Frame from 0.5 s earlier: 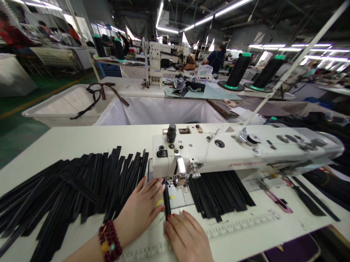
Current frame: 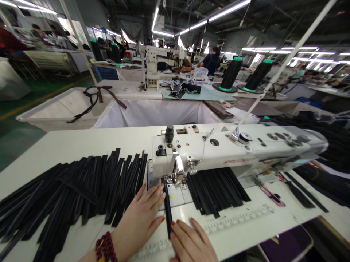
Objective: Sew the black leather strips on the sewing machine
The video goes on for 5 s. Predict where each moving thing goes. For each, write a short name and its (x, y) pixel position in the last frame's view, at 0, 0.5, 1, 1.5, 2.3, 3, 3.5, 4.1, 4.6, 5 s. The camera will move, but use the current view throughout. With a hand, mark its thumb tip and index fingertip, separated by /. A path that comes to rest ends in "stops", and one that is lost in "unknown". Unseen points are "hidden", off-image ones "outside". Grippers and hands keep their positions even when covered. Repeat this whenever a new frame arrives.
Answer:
black leather strip: (168, 209) (166, 195) (165, 186) (164, 181) (146, 160) (143, 171) stops
black leather strip: hidden hidden hidden hidden (197, 191) (181, 205) (168, 216) (166, 205) (167, 209) (167, 200)
left hand: (163, 214)/(166, 197) (163, 200)/(163, 190) (162, 196)/(162, 190) (161, 194)/(162, 189) (151, 178)/(156, 178) (157, 215)/(168, 204) (158, 214)/(166, 202) (158, 203)/(165, 191) (161, 209)/(165, 196) (161, 200)/(165, 189)
right hand: (173, 255)/(169, 237) (167, 225)/(167, 217) (167, 202)/(165, 196) (168, 192)/(165, 187) (210, 207)/(206, 203) unknown

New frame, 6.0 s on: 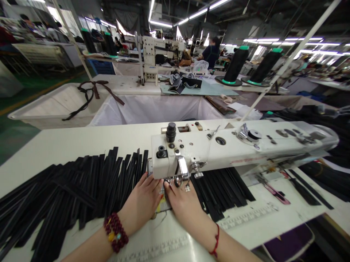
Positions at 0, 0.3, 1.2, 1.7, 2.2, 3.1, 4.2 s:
black leather strip: (165, 183) (164, 183) (166, 204) (169, 227) (169, 211) (171, 214) (166, 189)
right hand: (172, 190)/(165, 186) (173, 191)/(166, 187) (174, 199)/(165, 194) (171, 261)/(163, 253) (175, 238)/(168, 231) (182, 261)/(171, 247) (165, 212)/(164, 201)

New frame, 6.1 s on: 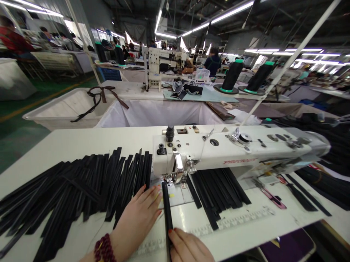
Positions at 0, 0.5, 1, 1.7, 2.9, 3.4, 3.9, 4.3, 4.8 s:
black leather strip: (168, 216) (168, 212) (168, 211) (167, 200) (164, 183) (162, 198) (158, 217) (167, 204) (167, 201)
left hand: (159, 206)/(164, 195) (161, 202)/(166, 190) (161, 203)/(166, 190) (162, 199)/(165, 189) (157, 184)/(160, 187) unknown
right hand: (178, 247)/(169, 248) (179, 244)/(168, 243) (174, 242)/(168, 241) (162, 242)/(167, 224) (162, 198)/(163, 186) (163, 197)/(164, 186) unknown

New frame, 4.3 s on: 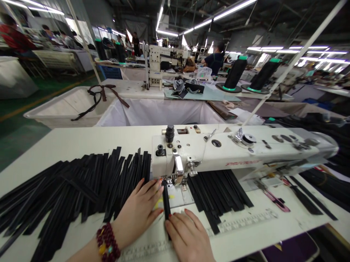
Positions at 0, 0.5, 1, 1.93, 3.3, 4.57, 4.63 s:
black leather strip: (167, 205) (167, 202) (167, 206) (164, 184) hidden (142, 177) (144, 171)
black leather strip: hidden hidden hidden hidden (203, 201) (170, 222) (167, 224)
left hand: (160, 206)/(165, 190) (163, 202)/(164, 188) (161, 210)/(165, 194) (159, 193)/(162, 189) unknown
right hand: (174, 234)/(166, 225) (173, 232)/(165, 222) (166, 246)/(166, 233) (165, 196)/(165, 190) (213, 221)/(209, 210) unknown

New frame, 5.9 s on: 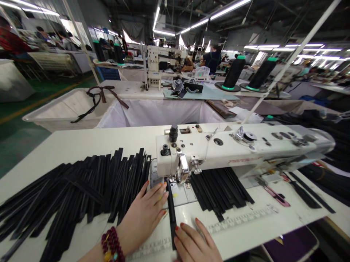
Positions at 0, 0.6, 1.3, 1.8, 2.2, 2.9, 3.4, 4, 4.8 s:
black leather strip: (172, 212) (170, 199) (168, 186) (165, 180) (167, 190) (171, 216) (171, 202) stops
left hand: (165, 208)/(169, 196) (164, 195)/(165, 189) (163, 191)/(164, 190) (160, 178)/(167, 177) unknown
right hand: (176, 258)/(174, 240) (169, 220)/(169, 212) (171, 194)/(167, 189) (171, 192)/(167, 188) (172, 192)/(166, 187) (178, 244)/(169, 234) (177, 226)/(169, 217) (177, 223)/(168, 215) (171, 233)/(172, 222)

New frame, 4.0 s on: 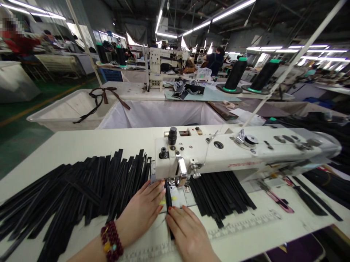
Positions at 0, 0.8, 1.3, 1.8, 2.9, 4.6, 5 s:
black leather strip: (169, 205) (169, 203) (168, 192) (166, 185) (152, 168) hidden hidden
black leather strip: hidden hidden hidden hidden (198, 194) (170, 226) (169, 215)
left hand: (159, 203)/(167, 193) (162, 201)/(166, 191) (161, 196)/(163, 192) (162, 195)/(162, 193) (160, 175)/(164, 179) (156, 213)/(166, 201) (162, 205)/(168, 193)
right hand: (175, 228)/(167, 219) (170, 238)/(170, 227) (169, 216)/(168, 204) (169, 196)/(167, 189) (210, 205)/(207, 211) (175, 261)/outside (172, 247)/(169, 251)

